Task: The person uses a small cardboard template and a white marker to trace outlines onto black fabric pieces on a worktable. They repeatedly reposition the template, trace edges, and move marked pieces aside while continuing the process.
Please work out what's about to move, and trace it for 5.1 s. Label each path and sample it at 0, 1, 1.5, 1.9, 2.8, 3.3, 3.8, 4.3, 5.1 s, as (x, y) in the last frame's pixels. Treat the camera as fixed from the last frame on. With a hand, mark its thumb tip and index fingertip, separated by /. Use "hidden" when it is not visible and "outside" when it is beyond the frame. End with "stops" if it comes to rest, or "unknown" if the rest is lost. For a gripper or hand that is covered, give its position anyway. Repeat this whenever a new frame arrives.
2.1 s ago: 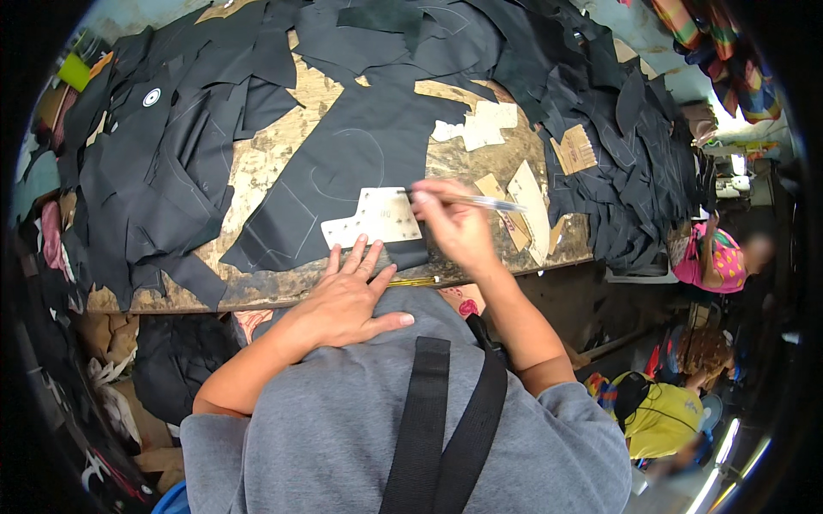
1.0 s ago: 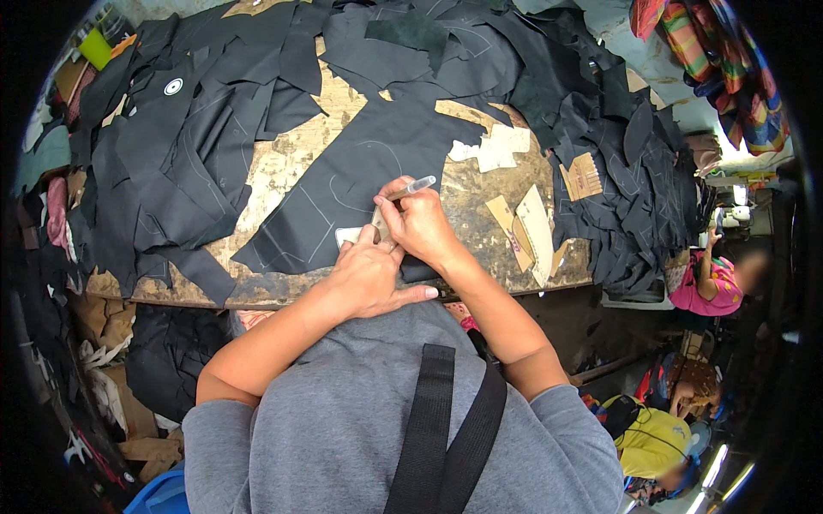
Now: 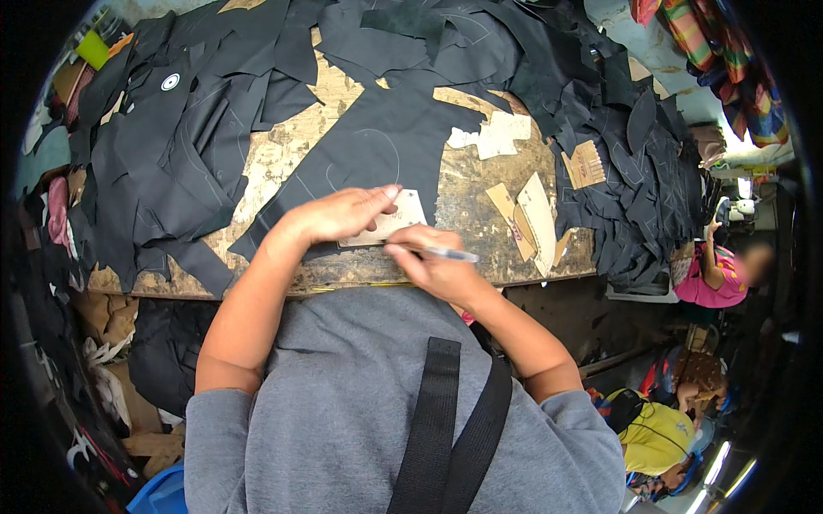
clear marking pen: (435, 252) (389, 268) (487, 241) (450, 202) (345, 205) (422, 182) (453, 182) (487, 116) (573, 164)
small L-shaped cardboard template: (392, 218) (395, 217) (399, 217) (349, 206) (234, 173) (235, 177) stops
black fabric piece with traced circle and outlines: (358, 173) (358, 173) (358, 173) (358, 173) (358, 173) (358, 173) (362, 175) (249, 211) (365, 179)
left hand: (394, 189)/(395, 188) (387, 183)/(389, 184) (395, 244)/(392, 186) (322, 230)/(289, 200) (245, 211)/(223, 201) (292, 218)/(257, 189) (307, 233)/(300, 201) (150, 157)/(246, 101) (271, 242)/(281, 134)
right hand: (393, 253)/(396, 247) (354, 264)/(357, 257) (444, 230)/(446, 230) (409, 195)/(412, 196) (309, 225)/(315, 225) (379, 195)/(381, 201) (414, 193)/(415, 195) (342, 81)/(346, 89) (475, 93)/(473, 84)

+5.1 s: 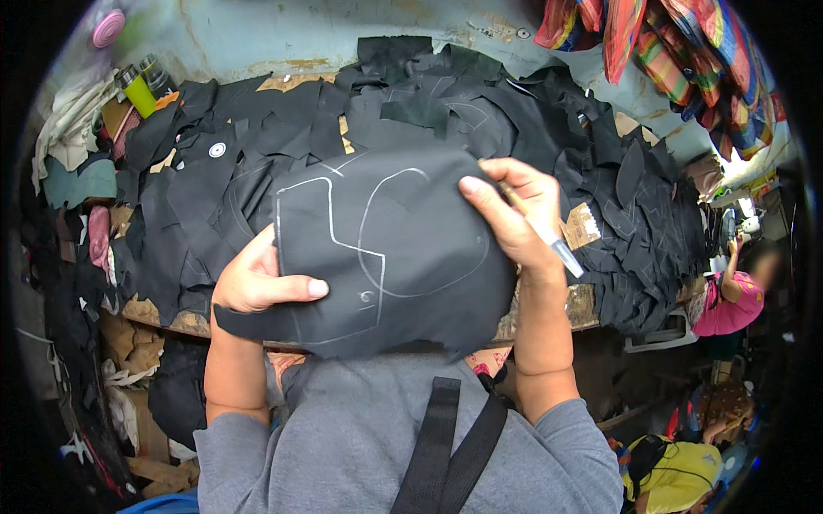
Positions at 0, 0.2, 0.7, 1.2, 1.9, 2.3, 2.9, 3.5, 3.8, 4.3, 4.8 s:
clear marking pen: (540, 229) (487, 221) (413, 236) (379, 196) (465, 286) (518, 276) (460, 313) (483, 292) (494, 273) (441, 305) (422, 350)
small L-shaped cardboard template: (276, 247) (276, 247) (301, 272) (268, 272) (432, 264) (487, 225) (418, 290) (459, 253) (495, 234) stops
black fabric piece with traced circle and outlines: (386, 251) (403, 259) (396, 265) (373, 260) (370, 263) (367, 261) (370, 254) (370, 254) (381, 258) (382, 282) (357, 306)
left hand: (317, 292)/(323, 214) (332, 274)/(304, 225) (300, 269)/(272, 252) (249, 251)/(248, 246) (314, 216)/(298, 186) (296, 223)/(283, 191) (328, 249)/(316, 230) (394, 320)/(393, 302) (396, 263)/(392, 222) (339, 269)/(345, 266) (305, 326)/(319, 312)
right hand: (462, 184)/(462, 177) (462, 207)/(480, 182) (397, 222)/(410, 197) (361, 174)/(364, 159) (452, 274)/(455, 255) (505, 246)/(511, 234) (439, 311)/(447, 294) (473, 281)/(483, 269) (486, 258)/(503, 247) (429, 299)/(426, 291) (413, 353)/(407, 346)

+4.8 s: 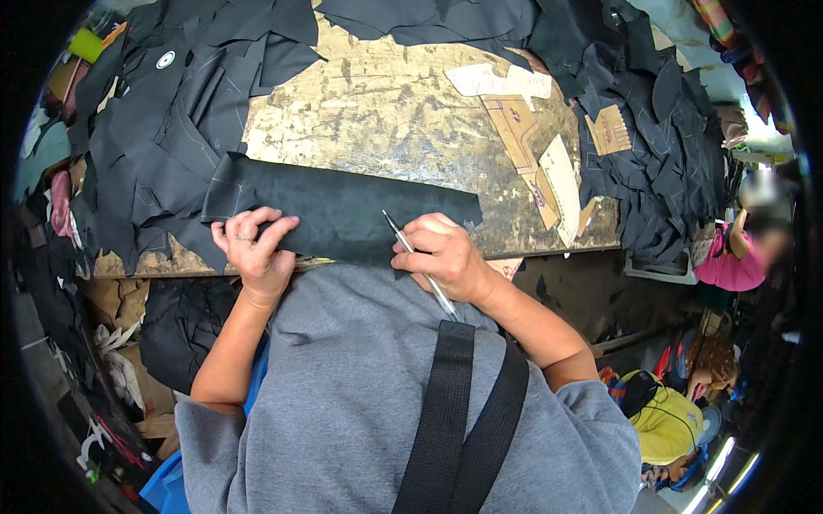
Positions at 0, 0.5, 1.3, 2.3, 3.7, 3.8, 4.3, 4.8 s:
clear marking pen: (420, 265) (392, 268) (492, 214) (660, 253) (511, 154) (508, 152) (517, 181) (475, 170)
small L-shaped cardboard template: (512, 126) (512, 126) (512, 126) (512, 126) (505, 119) (505, 117) (455, 140) (400, 130)
black fabric piece with traced circle and outlines: (337, 212) (335, 209) hidden hidden (361, 127) (339, 100) stops
left hand: (276, 243)/(290, 223) (286, 240)/(312, 229) (196, 128)/(234, 58) unknown
right hand: (409, 269)/(402, 262) (389, 285)/(381, 276) (454, 210)/(445, 214) (537, 250)/(619, 227) (499, 146)/(519, 132) (496, 147)/(516, 134) (493, 136)/(487, 126) (433, 133)/(430, 126)

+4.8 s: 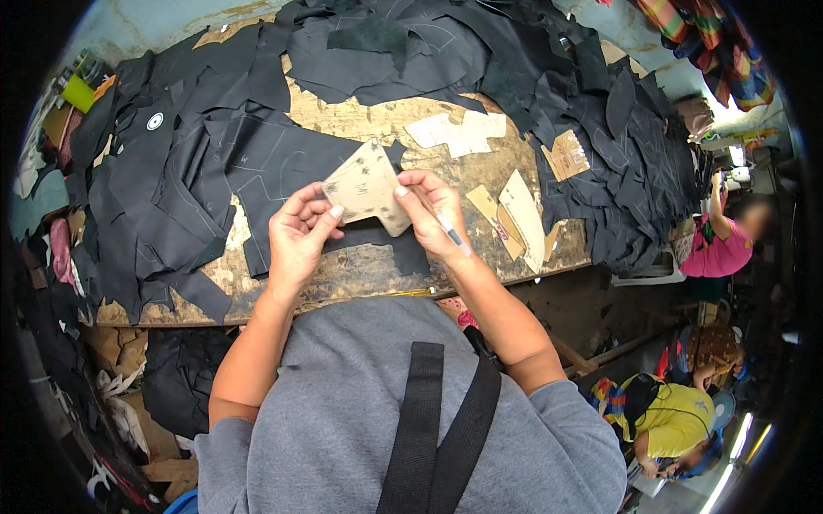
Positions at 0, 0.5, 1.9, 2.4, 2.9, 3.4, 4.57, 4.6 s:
clear marking pen: (437, 216) (430, 231) (442, 235) (447, 199) (440, 208) (415, 253) (430, 267) (431, 266)
small L-shaped cardboard template: (368, 188) (385, 196) (386, 205) (387, 181) (384, 197) (380, 194) (387, 208) (388, 208)
left hand: (336, 207)/(333, 187) (352, 226)/(341, 203) (388, 236)/(386, 224) (334, 200)/(336, 188) (372, 223)/(357, 187) (326, 196)/(324, 178) (372, 228)/(362, 192) (372, 228)/(362, 192)
right hand: (397, 188)/(394, 181) (409, 223)/(411, 198) (399, 219)/(409, 200) (415, 182)/(417, 172) (428, 189)/(410, 174) (406, 243)/(400, 223) (416, 253)/(422, 240) (416, 253)/(422, 240)

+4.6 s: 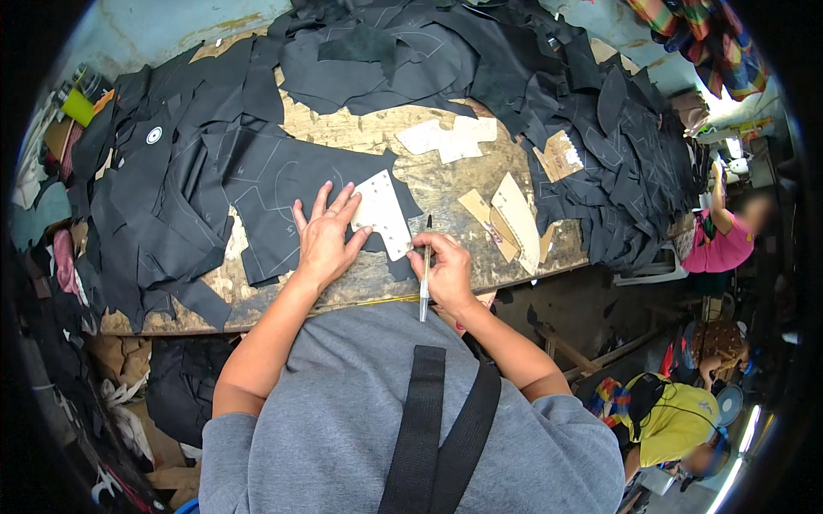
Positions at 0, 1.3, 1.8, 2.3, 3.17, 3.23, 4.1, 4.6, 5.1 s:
clear marking pen: (426, 267) (375, 159) (428, 139) (448, 228) (429, 234) (419, 233) (467, 230) (404, 198) (408, 194)
small L-shaped cardboard template: (382, 211) (369, 207) (380, 203) (379, 202) (382, 201) (382, 200) (384, 206) (395, 275) (396, 274)
left hand: (367, 231)/(356, 196) (405, 257)/(395, 226) (395, 238)/(395, 209) (393, 237)/(394, 210) (361, 186)/(373, 166) (360, 186)/(373, 166) (383, 226)/(375, 180) (386, 289)/(402, 255) (386, 282)/(402, 248)
right hand: (411, 254)/(416, 241) (349, 179)/(357, 183) (394, 151)/(398, 157) (413, 220)/(418, 217) (382, 232)/(386, 227) (375, 233)/(378, 229) (431, 222)/(430, 219) (366, 204)/(369, 204) (371, 199)/(374, 201)

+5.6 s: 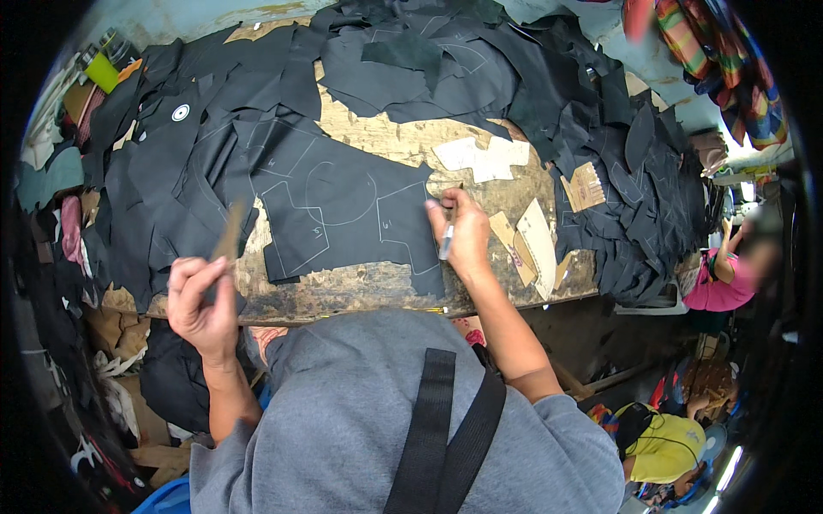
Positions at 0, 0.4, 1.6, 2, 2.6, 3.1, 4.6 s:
clear marking pen: (449, 231) (483, 224) (439, 246) (437, 247) (459, 265) (572, 238) (466, 278)
small L-shaped cardboard template: (229, 238) (285, 253) (415, 220) (415, 219) (482, 179) (556, 196) (421, 215)
black fabric piece with traced circle and outlines: (334, 203) (381, 204) (373, 197) stops
black fabric piece with curved outline: hidden hidden (450, 74) (450, 74) (420, 207) (407, 212) (420, 198)
left hand: (237, 271)/(234, 261) (293, 297)/(292, 295) (353, 98)/(337, 73) (345, 28)/(344, 25) (339, 144)/(355, 145) (329, 226)/(321, 213) (411, 246)/(404, 245)
right hand: (436, 202)/(447, 191) (461, 210)/(477, 196) (429, 235)/(434, 224) (426, 234)/(431, 222) (454, 221)/(466, 205) (559, 212)/(588, 194) (423, 248)/(435, 228)

